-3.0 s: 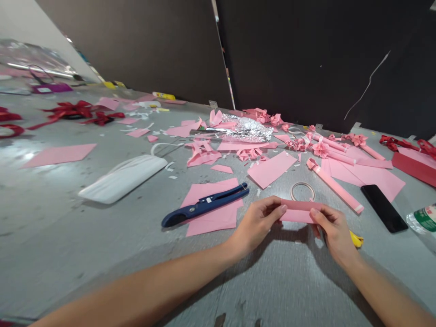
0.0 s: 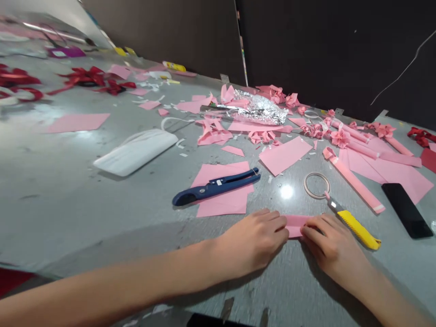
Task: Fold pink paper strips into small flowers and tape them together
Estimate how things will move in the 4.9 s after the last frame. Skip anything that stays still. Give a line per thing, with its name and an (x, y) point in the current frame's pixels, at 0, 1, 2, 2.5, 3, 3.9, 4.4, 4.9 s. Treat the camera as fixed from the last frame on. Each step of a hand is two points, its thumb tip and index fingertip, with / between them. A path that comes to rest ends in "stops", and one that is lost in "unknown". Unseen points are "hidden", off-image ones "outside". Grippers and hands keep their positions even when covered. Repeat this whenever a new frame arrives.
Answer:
folded pink paper strip: (295, 226) (291, 223) (291, 223) (292, 223) (293, 227) (295, 230) (294, 227) (301, 247)
left hand: (279, 235)/(277, 249) (278, 234)/(283, 238) (275, 238)/(284, 240) (273, 243)/(284, 243) (272, 263)/(293, 251) (276, 270)/(291, 258) (270, 261)/(288, 250) (290, 242)/(300, 247)
right hand: (308, 234)/(302, 240) (318, 235)/(296, 234) (317, 233)/(297, 236) unknown

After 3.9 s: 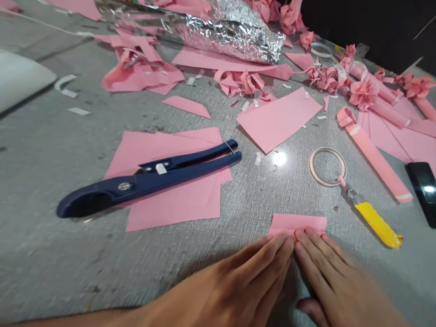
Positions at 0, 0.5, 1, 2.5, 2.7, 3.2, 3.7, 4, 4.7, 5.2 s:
folded pink paper strip: (298, 226) (298, 226) (307, 252) (304, 236) (304, 237) (303, 237) (300, 237) (299, 236) (297, 239) (300, 234)
left hand: (275, 289)/(295, 270) (266, 278)/(290, 257) (293, 245)/(306, 250) (289, 244)/(291, 258) (292, 255)/(290, 258) (286, 271)/(299, 268) (285, 302)/(294, 272) (280, 308)/(294, 278) (285, 309)/(296, 267) (277, 308)/(293, 269)
right hand: (293, 294)/(289, 248) (333, 274)/(310, 258) (330, 249)/(319, 252) (331, 245)/(306, 242) (327, 249)/(306, 241) (331, 260)/(308, 241) (335, 256)/(308, 242) (335, 255)/(308, 240) (328, 271)/(299, 245) (295, 326)/(281, 258)

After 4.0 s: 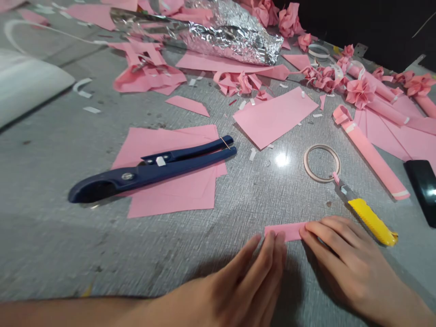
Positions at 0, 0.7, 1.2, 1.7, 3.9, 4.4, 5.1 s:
folded pink paper strip: (292, 232) (289, 235) (294, 230) (292, 233) hidden (310, 203) (313, 207)
left hand: (269, 300)/(285, 273) (274, 301)/(287, 262) (267, 301)/(285, 264) (262, 292)/(284, 260) unknown
right hand: (325, 250)/(300, 235) (318, 266)/(291, 240) (284, 320)/(273, 252) (323, 258)/(299, 241) unknown

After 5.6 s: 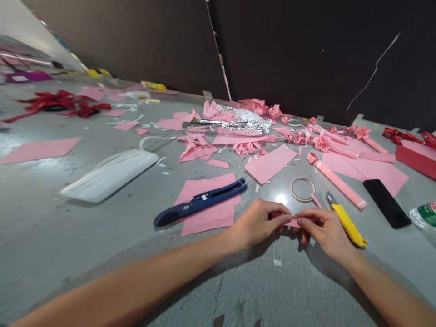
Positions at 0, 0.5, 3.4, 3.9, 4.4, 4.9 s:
folded pink paper strip: (293, 222) (294, 230) stops
thin tape roll: (302, 189) (302, 189) (302, 189) (302, 189) (302, 189) (295, 197)
left hand: (292, 218)/(291, 227) (290, 225)/(286, 228) (288, 215)/(292, 217) outside unknown
right hand: (294, 219)/(291, 224) (316, 204)/(309, 203) unknown

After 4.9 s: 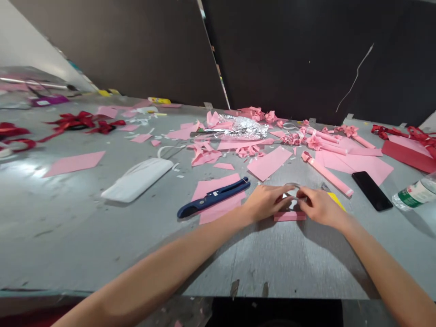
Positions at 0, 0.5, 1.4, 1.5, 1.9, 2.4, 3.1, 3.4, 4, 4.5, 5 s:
left hand: (292, 196)/(293, 192) (284, 197)/(288, 199) (290, 197)/(287, 198) (290, 197)/(287, 198) (291, 196)/(289, 199) (292, 202)/(289, 205) (293, 203)/(290, 203) (293, 203)/(290, 204) (292, 203)/(290, 203) (290, 194)/(294, 190) (289, 200)/(295, 200)
right hand: (301, 201)/(297, 201) (301, 204)/(293, 207) (363, 178)/(361, 170) (367, 182)/(366, 176) (318, 188)/(311, 181) (300, 207)/(297, 211) (299, 206)/(298, 211) (302, 207)/(297, 209) (299, 206)/(296, 209) (298, 202)/(293, 205) (295, 202)/(291, 207)

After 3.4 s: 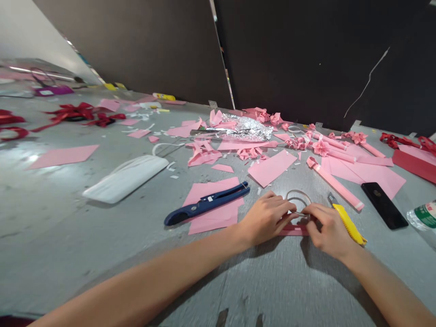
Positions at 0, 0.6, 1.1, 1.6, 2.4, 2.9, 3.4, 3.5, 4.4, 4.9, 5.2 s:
folded pink paper strip: (293, 231) (293, 231) (293, 231) (293, 231) (293, 231) (293, 231) (293, 231) (294, 230) (303, 223) stops
thin tape roll: (298, 202) (298, 202) (302, 199) (303, 200) (309, 195) (305, 188) stops
left hand: (297, 215)/(294, 215) (296, 214)/(294, 214) (294, 204)/(298, 200) (293, 210)/(299, 212) (293, 202)/(296, 209) (295, 198)/(291, 202) (292, 205)/(294, 210) (293, 215)/(295, 219) (292, 232)/(294, 238) stops
right hand: (307, 219)/(301, 222) (304, 218)/(300, 222) (303, 213)/(296, 217) (299, 213)/(294, 218) (301, 210)/(297, 218) (307, 198)/(301, 193) (303, 208)/(304, 216) (306, 209)/(307, 216) (306, 221)/(311, 230) (307, 221)/(315, 230) (309, 219)/(318, 228)

